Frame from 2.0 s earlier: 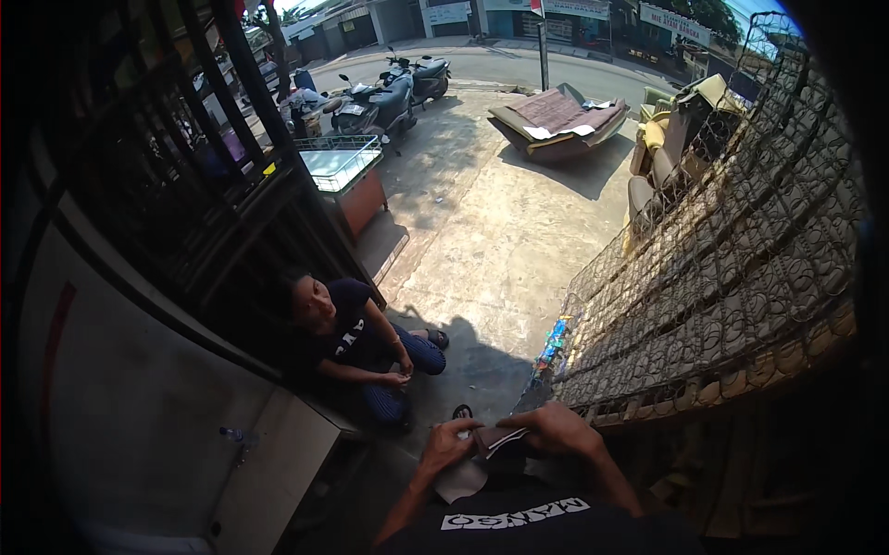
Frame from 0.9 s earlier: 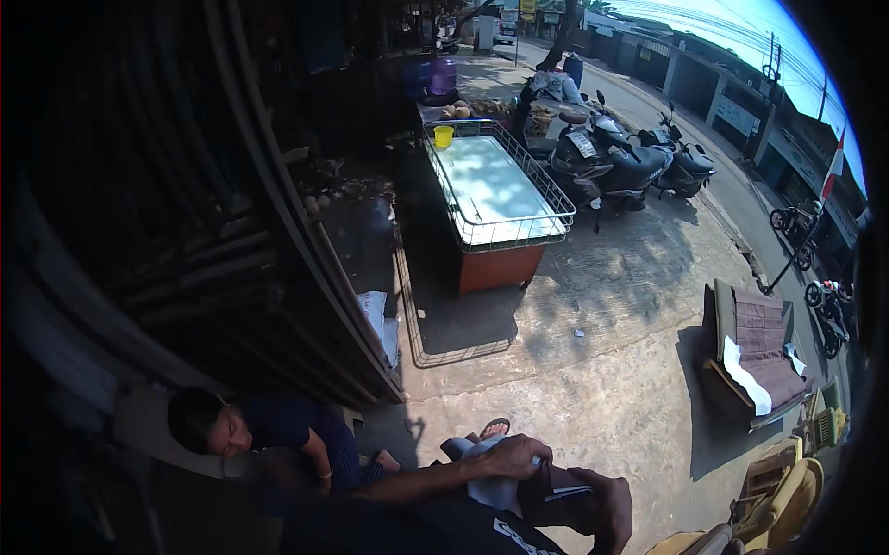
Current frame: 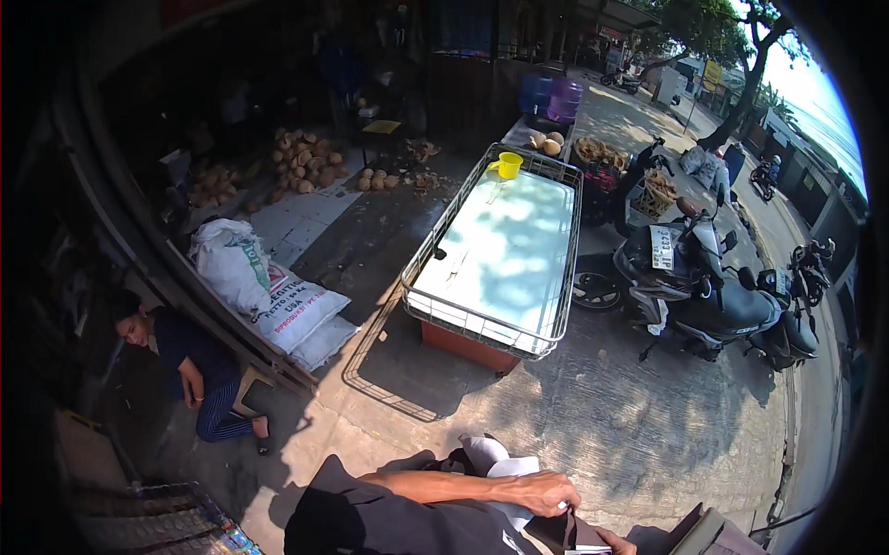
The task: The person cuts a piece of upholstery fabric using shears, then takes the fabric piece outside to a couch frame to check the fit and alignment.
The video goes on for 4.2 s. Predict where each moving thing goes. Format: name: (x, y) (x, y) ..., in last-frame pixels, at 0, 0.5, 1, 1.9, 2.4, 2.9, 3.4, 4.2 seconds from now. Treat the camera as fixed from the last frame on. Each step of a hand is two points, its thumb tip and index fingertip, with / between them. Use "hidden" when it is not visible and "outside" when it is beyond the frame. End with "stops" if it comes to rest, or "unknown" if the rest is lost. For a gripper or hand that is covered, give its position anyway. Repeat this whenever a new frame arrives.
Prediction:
short brown upholstery panel: (576, 536) (671, 480) (727, 457) (778, 463) (785, 480) (776, 524) (697, 533) (701, 531)
long brown white-backed fabric strip: (511, 486) (642, 419) (697, 425) (767, 444) (776, 459) (775, 494) (762, 520) outside
left hand: (561, 509)/(573, 504) (678, 453)/(678, 453) (716, 456)/(716, 459) (775, 460)/(775, 462) (780, 472)/(777, 477) (784, 507)/(783, 508) (772, 533)/(771, 532) (712, 534)/(708, 545)
right hand: (587, 531)/(585, 507) (692, 490)/(691, 468) (726, 484)/(729, 468) (778, 472)/(780, 465) (789, 483)/(789, 483) (767, 544)/(760, 550) (686, 536)/(677, 537) (682, 525)/(676, 526)

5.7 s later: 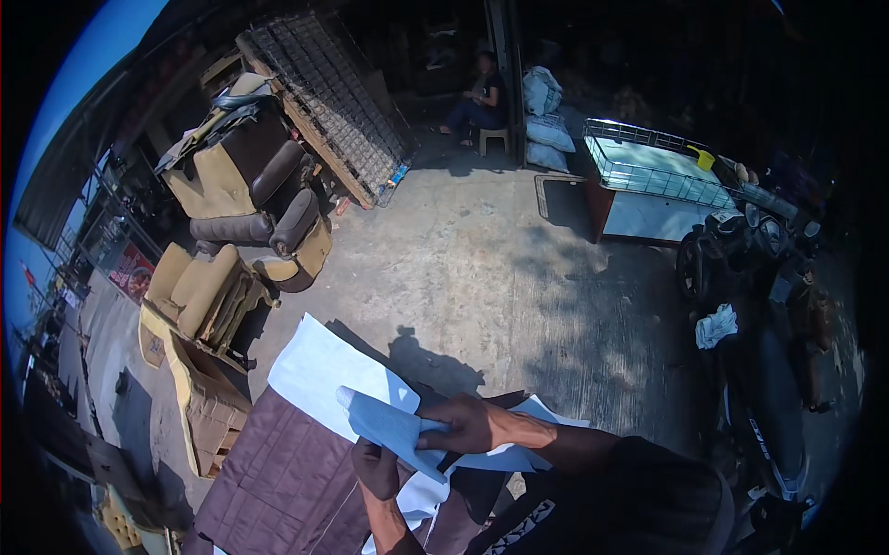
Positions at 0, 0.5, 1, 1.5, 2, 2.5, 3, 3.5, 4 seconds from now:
long brown white-backed fabric strip: (393, 430) (385, 421) (434, 510) (353, 430) (437, 490) (424, 518) stops
left hand: (384, 435)/(383, 418) (358, 431)/(354, 431) (407, 506)/(396, 489) (271, 520)/(268, 513) outside outside outside (454, 546)/(451, 552) outside
right hand: (423, 439)/(410, 423) (435, 453)/(403, 391) (458, 488)/(430, 467) (436, 338)/(431, 332) (510, 370)/(501, 367) (545, 376)/(537, 370) (516, 380)/(508, 372) (494, 380)/(483, 372) (488, 394)/(473, 385)

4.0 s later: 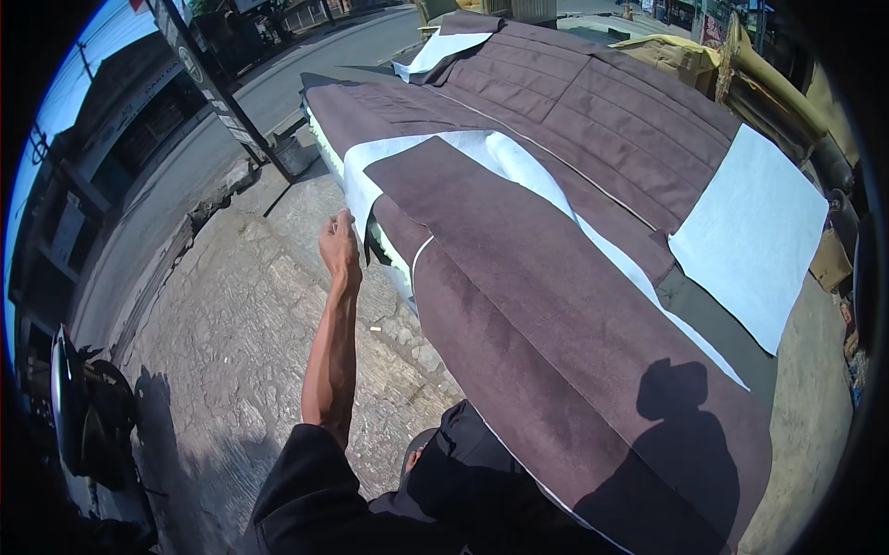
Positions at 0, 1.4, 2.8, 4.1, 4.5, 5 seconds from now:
long brown white-backed fabric strip: (549, 284) (581, 334) (548, 338) hidden hidden (61, 400)
left hand: (355, 216)/(357, 222) (368, 165)/(364, 177) (384, 175)/(373, 161) unknown
right hand: (713, 505)/(737, 478) (691, 554)/(745, 508) (803, 487)/(807, 473) unknown

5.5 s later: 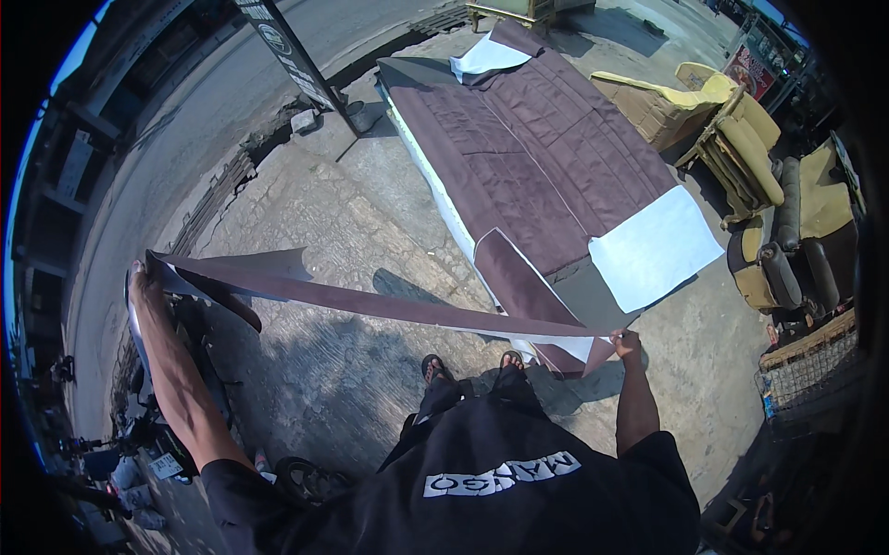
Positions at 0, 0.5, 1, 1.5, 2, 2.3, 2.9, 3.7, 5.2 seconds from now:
short brown upholstery panel: (525, 294) (525, 294) (521, 298) (535, 313) (568, 354) (620, 410) (652, 387) (748, 390) (800, 340)
long brown white-backed fabric strip: (378, 307) (426, 322) (466, 394) (479, 388) (523, 389) (569, 416) (592, 403) (695, 425) (790, 338)
long brown white-backed fabric strip: (243, 277) (319, 319) hidden hidden hidden hidden hidden hidden hidden
left hand: (136, 263)/(138, 255) (395, 347)/(391, 328) (443, 406)/(435, 408) (466, 412)/(461, 411) (519, 392)/(513, 388) (561, 410)/(555, 405) (587, 393)/(580, 388) (719, 404)/(722, 397) (800, 343)/(790, 346)
right hand: (610, 336)/(611, 333) (431, 354)/(432, 348) (528, 294)/(547, 284) (519, 322)/(509, 296) (571, 375)/(568, 339) (608, 410)/(614, 375) (632, 394)/(634, 359) (727, 432)/(739, 399) (716, 459)/(714, 459)

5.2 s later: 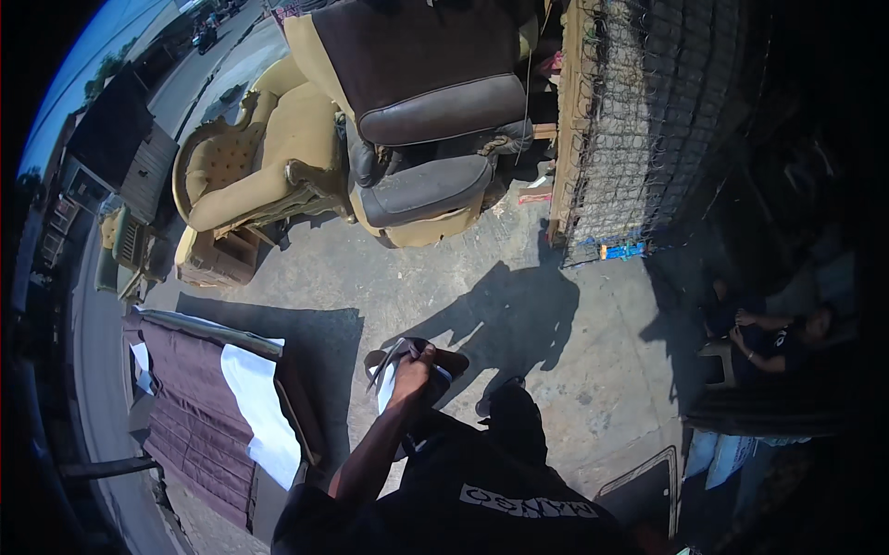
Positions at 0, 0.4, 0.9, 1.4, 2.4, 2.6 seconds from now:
short brown upholstery panel: (414, 361) (647, 257) (725, 241) (749, 256) (791, 193) (794, 172)
long brown white-backed fabric strip: (389, 388) (619, 310) (714, 253) (740, 254) (788, 194) (794, 181)
left hand: (431, 346)/(434, 356) (637, 256)/(624, 267) (728, 238)/(724, 239) (761, 235)/(760, 235) (794, 193)/(788, 190) (799, 183)/(794, 178)
right hand: (543, 476)/(543, 476) (672, 359)/(674, 354) (709, 248)/(726, 249) (730, 269)/(737, 271) (788, 196)/(786, 199) (798, 184)/(795, 187)

